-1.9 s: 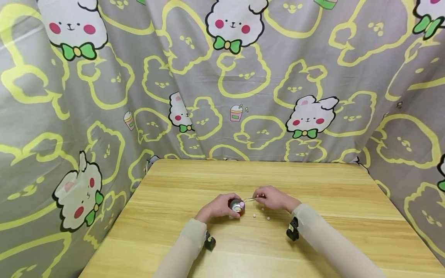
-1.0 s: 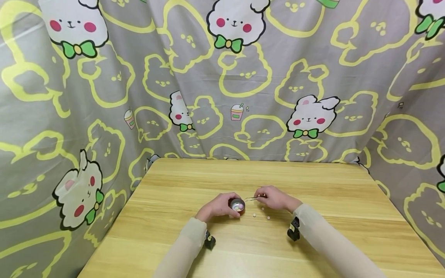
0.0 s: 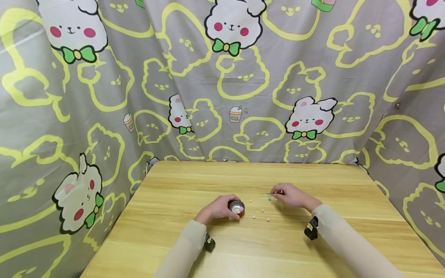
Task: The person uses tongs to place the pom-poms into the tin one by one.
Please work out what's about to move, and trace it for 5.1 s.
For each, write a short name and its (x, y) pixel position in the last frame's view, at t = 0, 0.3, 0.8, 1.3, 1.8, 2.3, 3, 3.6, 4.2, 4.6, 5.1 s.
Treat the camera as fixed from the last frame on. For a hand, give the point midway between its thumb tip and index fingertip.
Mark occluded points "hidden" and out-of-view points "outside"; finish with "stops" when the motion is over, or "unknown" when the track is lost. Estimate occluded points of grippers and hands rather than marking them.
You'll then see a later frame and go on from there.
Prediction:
metal tweezers: (272, 194) (280, 194) (288, 196) (291, 199) (289, 202) (289, 203) (291, 203) (290, 203) (290, 202) (289, 201) (283, 197)
teal pom-pom: (279, 206) (279, 206) (279, 206) (279, 206) (279, 206) (279, 206) (279, 206) (279, 206) (281, 205) (280, 203) (273, 198)
right hand: (274, 196) (282, 197) (289, 200) (292, 202) (290, 204) (291, 205) (293, 205) (292, 205) (292, 205) (291, 203) (285, 198)

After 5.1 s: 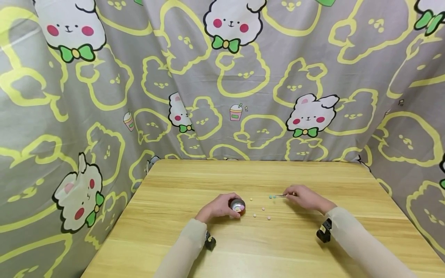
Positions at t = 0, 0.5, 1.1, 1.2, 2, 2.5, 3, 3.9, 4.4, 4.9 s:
metal tweezers: (284, 195) (276, 192) (264, 192) (262, 193) (250, 197) (249, 198) (250, 198) (260, 198) (270, 203) (277, 209)
teal pom-pom: (274, 197) (266, 195) (254, 194) (253, 195) (241, 200) (240, 201) (240, 201) (234, 208) stops
right hand: (286, 197) (277, 195) (265, 195) (263, 196) (252, 199) (250, 200) (250, 201) (261, 201) (272, 206) (279, 212)

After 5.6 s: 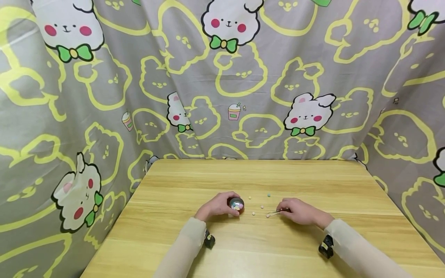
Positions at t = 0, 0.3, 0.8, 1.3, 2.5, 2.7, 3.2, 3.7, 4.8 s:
metal tweezers: (277, 212) (276, 213) (277, 213) (277, 213) (274, 199) (272, 198) (263, 195) (256, 194) (245, 197)
pink pom-pom: (268, 216) (268, 216) (268, 216) (268, 216) (264, 202) (263, 200) (254, 198) (247, 198) (237, 201)
right hand: (279, 215) (278, 215) (279, 216) (280, 216) (276, 201) (274, 200) (265, 197) (256, 198) (247, 200)

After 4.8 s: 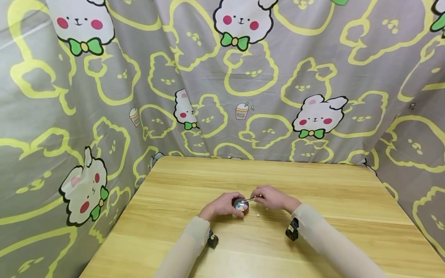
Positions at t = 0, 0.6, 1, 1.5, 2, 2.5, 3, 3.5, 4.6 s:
metal tweezers: (251, 198) (251, 199) (251, 198) (254, 197) (263, 196) (271, 197) (275, 203) (275, 205) (277, 207)
right hand: (253, 201) (252, 201) (252, 201) (254, 200) (263, 199) (271, 200) (276, 206) (278, 209) (279, 210)

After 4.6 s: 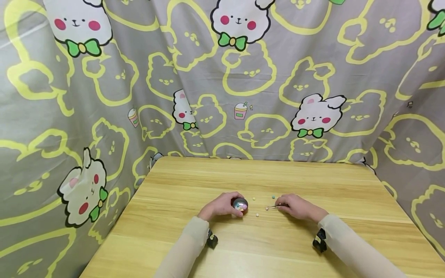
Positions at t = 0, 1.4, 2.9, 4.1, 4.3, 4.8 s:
metal tweezers: (275, 206) (276, 200) (261, 195) (251, 198) stops
pink pom-pom: (267, 208) (266, 201) (251, 198) (242, 202) stops
right hand: (278, 210) (277, 202) (260, 198) (252, 201) stops

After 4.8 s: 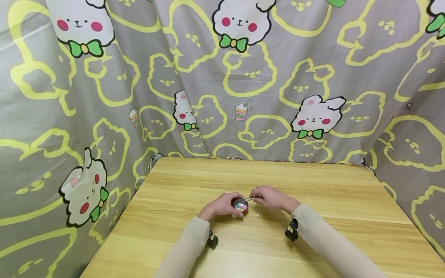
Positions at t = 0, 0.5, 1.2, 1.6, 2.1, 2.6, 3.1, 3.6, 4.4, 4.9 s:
metal tweezers: (251, 198) (256, 197) (265, 201) (267, 206) (268, 210) (268, 211) (269, 212) (269, 212) (271, 206) (274, 202)
cream pom-pom: (257, 215) (257, 215) (257, 215) (257, 215) (257, 215) (257, 215) (257, 215) (259, 215) (261, 210) (264, 204)
right hand: (252, 201) (255, 201) (265, 205) (268, 209) (269, 213) (269, 214) (270, 215) (270, 215) (272, 210) (275, 204)

